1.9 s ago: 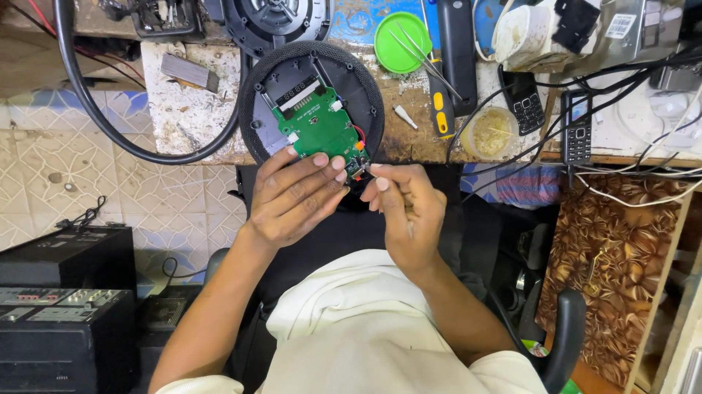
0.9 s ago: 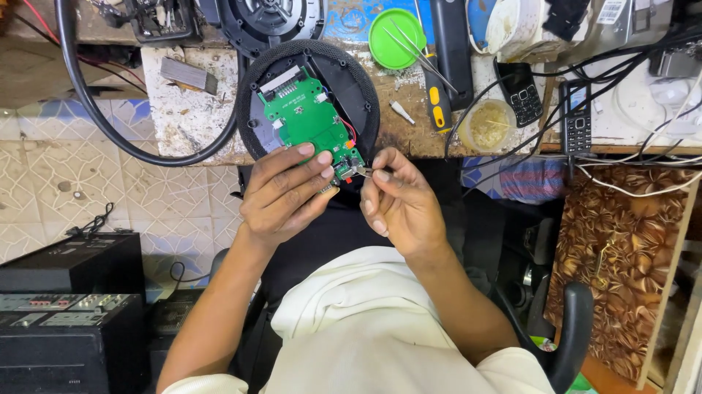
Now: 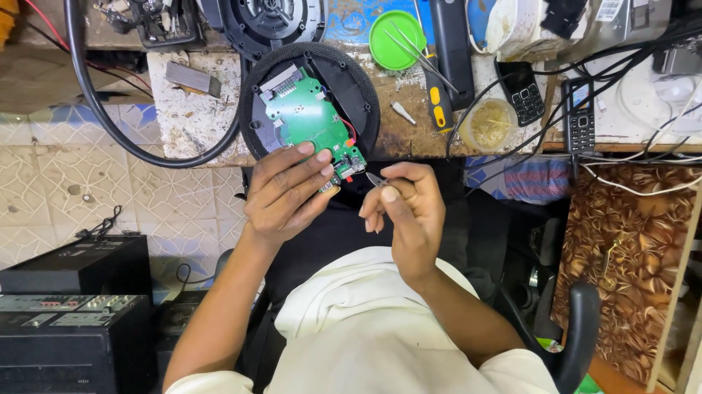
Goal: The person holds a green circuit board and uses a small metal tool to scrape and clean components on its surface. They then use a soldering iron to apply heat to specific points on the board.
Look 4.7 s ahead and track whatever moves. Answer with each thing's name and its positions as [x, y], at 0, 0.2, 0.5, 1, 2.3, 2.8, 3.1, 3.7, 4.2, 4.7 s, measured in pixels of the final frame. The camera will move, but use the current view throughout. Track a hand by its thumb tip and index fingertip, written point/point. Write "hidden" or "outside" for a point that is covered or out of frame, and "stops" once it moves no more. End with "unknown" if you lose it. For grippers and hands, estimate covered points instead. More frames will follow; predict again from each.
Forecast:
small metal scraping blade: [375, 180] [367, 177] [365, 174] [361, 171] [363, 171] [390, 135] [384, 105] [387, 114] stops
metal tweezers: [426, 59] [426, 59] [426, 59] [426, 59] [426, 59] [426, 59] [426, 59] [425, 56] [392, 192] [384, 189]
right hand: [391, 190]/[387, 172] [380, 190]/[373, 177] [377, 189]/[369, 178] [372, 188]/[362, 176] [378, 177]/[363, 166] [413, 138]/[397, 121] [403, 106]/[383, 94] [447, 74]/[436, 62] [424, 216]/[405, 192] [420, 213]/[392, 185]

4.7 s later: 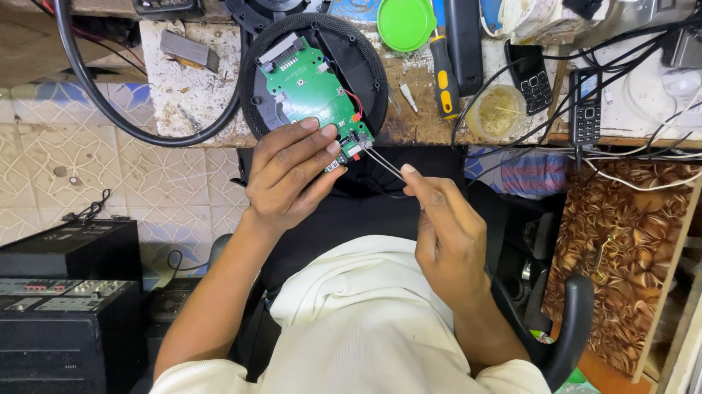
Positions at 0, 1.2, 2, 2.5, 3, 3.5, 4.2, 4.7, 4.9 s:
green circuit board: [311, 98] [320, 110] [320, 108] [322, 109] [319, 106] [319, 104] [315, 104] stops
metal tweezers: [393, 171] [399, 170] [395, 173] [389, 164] [380, 155] [376, 158] [370, 172] [373, 173] [379, 173]
left hand: [352, 158]/[340, 144] [353, 153]/[349, 157] [352, 158]/[347, 163] [356, 164]/[348, 163] [353, 163]/[350, 158] [349, 164]/[345, 158] [346, 170]/[341, 157] [350, 173]/[339, 158] [351, 173]/[340, 158]
right hand: [428, 197]/[401, 167] [418, 189]/[398, 163] [416, 186]/[390, 168] [403, 174]/[384, 155] [394, 154]/[378, 157] [386, 154]/[373, 169] [377, 166]/[365, 178] [382, 171]/[368, 178] [390, 170]/[374, 180]

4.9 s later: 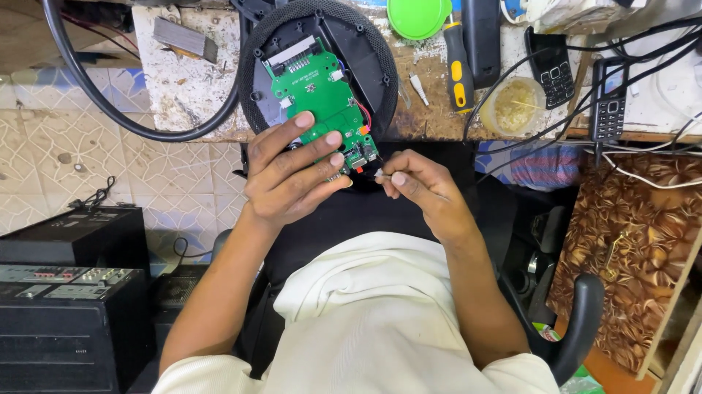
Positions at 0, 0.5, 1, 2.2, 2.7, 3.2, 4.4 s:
green circuit board: [317, 102] [317, 100] [317, 99] [308, 146] [290, 159] [291, 143] [284, 138]
metal tweezers: [387, 177] [416, 172] [430, 200] [372, 172] [384, 238] [385, 224] [395, 193]
left hand: [358, 177]/[345, 161] [357, 172]/[346, 157] [355, 171]/[346, 158] [335, 200]/[331, 187] [329, 246]/[357, 230] [364, 240]/[380, 223] [353, 217]/[356, 211]
right hand: [399, 173]/[381, 183] [426, 172]/[408, 176] [441, 198]/[423, 207] [374, 173]/[371, 172] [381, 235]/[379, 235] [384, 225]/[384, 222] [395, 195]/[398, 188]

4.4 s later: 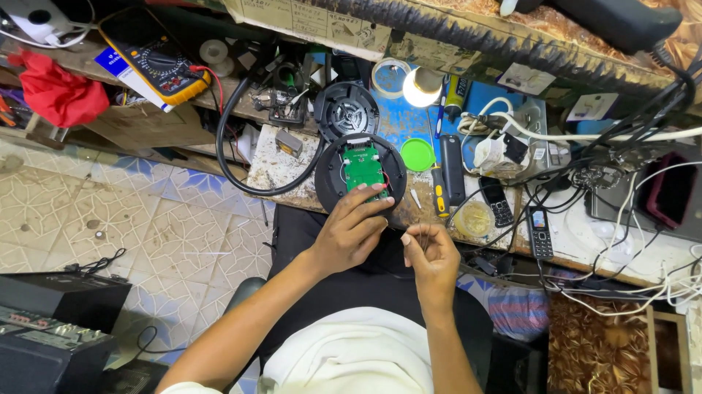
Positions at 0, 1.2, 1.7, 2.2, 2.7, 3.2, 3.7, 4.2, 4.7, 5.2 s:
small metal scraping blade: hidden [415, 182] [408, 187] [400, 193] [391, 199] [388, 202] [386, 202] [392, 205] [390, 206] hidden
metal tweezers: [407, 234] [423, 198] [422, 209] [420, 221] [417, 213] [412, 214] stops
left hand: [389, 221]/[391, 221] [387, 220]/[386, 213] [386, 231]/[384, 217] [388, 226]/[385, 216] [384, 226]/[375, 224] [384, 224]/[373, 226] [384, 229]/[373, 228] [377, 232]/[374, 228] [372, 235]/[371, 227] [367, 234]/[371, 228]
right hand: [407, 235]/[409, 231] [419, 191]/[416, 182] [422, 192]/[424, 191] [394, 219]/[405, 207] [400, 199]/[398, 205] [394, 205]/[397, 211] [393, 202]/[396, 208] [398, 209]/[393, 216] stops

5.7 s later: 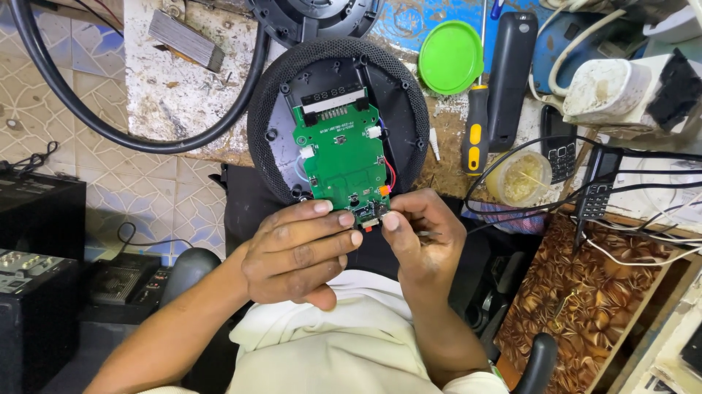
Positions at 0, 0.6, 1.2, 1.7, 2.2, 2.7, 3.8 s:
metal tweezers: [422, 233] [419, 235] [424, 238] [418, 240] [417, 244] [424, 255] [412, 268]
left hand: [338, 314]/[346, 271] [341, 311]/[346, 271] [333, 311]/[346, 269] [335, 312]/[350, 269] [334, 315]/[350, 271] [327, 317]/[352, 270] [338, 306]/[361, 265]
right hand: [391, 210]/[384, 216] [390, 211]/[386, 221] [393, 217]/[388, 210] [388, 216]/[387, 215] [387, 214]/[384, 215] [387, 236]/[381, 223] [376, 243]/[375, 237]

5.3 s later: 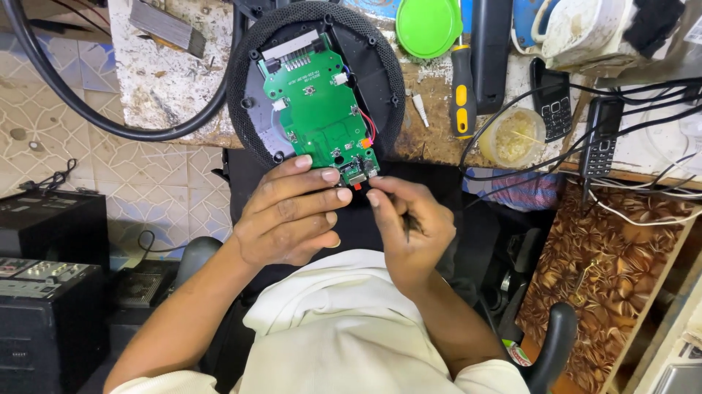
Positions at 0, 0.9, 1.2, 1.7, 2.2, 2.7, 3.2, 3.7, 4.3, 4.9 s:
green circuit board: [318, 113] [317, 111] [316, 112] [317, 117] [318, 117] [318, 116] [320, 118] [328, 124] stops
small metal scraping blade: [370, 184] [368, 193] [379, 183] [382, 173] [382, 173] [393, 166] [391, 165] [379, 171] [365, 178] [371, 183]
metal tweezers: [412, 224] hidden hidden hidden hidden hidden hidden [435, 214] [402, 210] [402, 215]
right hand: [373, 190]/[374, 181] [381, 194]/[377, 185] [395, 183]/[386, 177] [400, 180]/[391, 177] [404, 183]/[392, 183] [410, 166]/[403, 162] [408, 161]/[407, 156] [420, 177]/[425, 168] [366, 180]/[374, 171] [368, 188]/[377, 177]

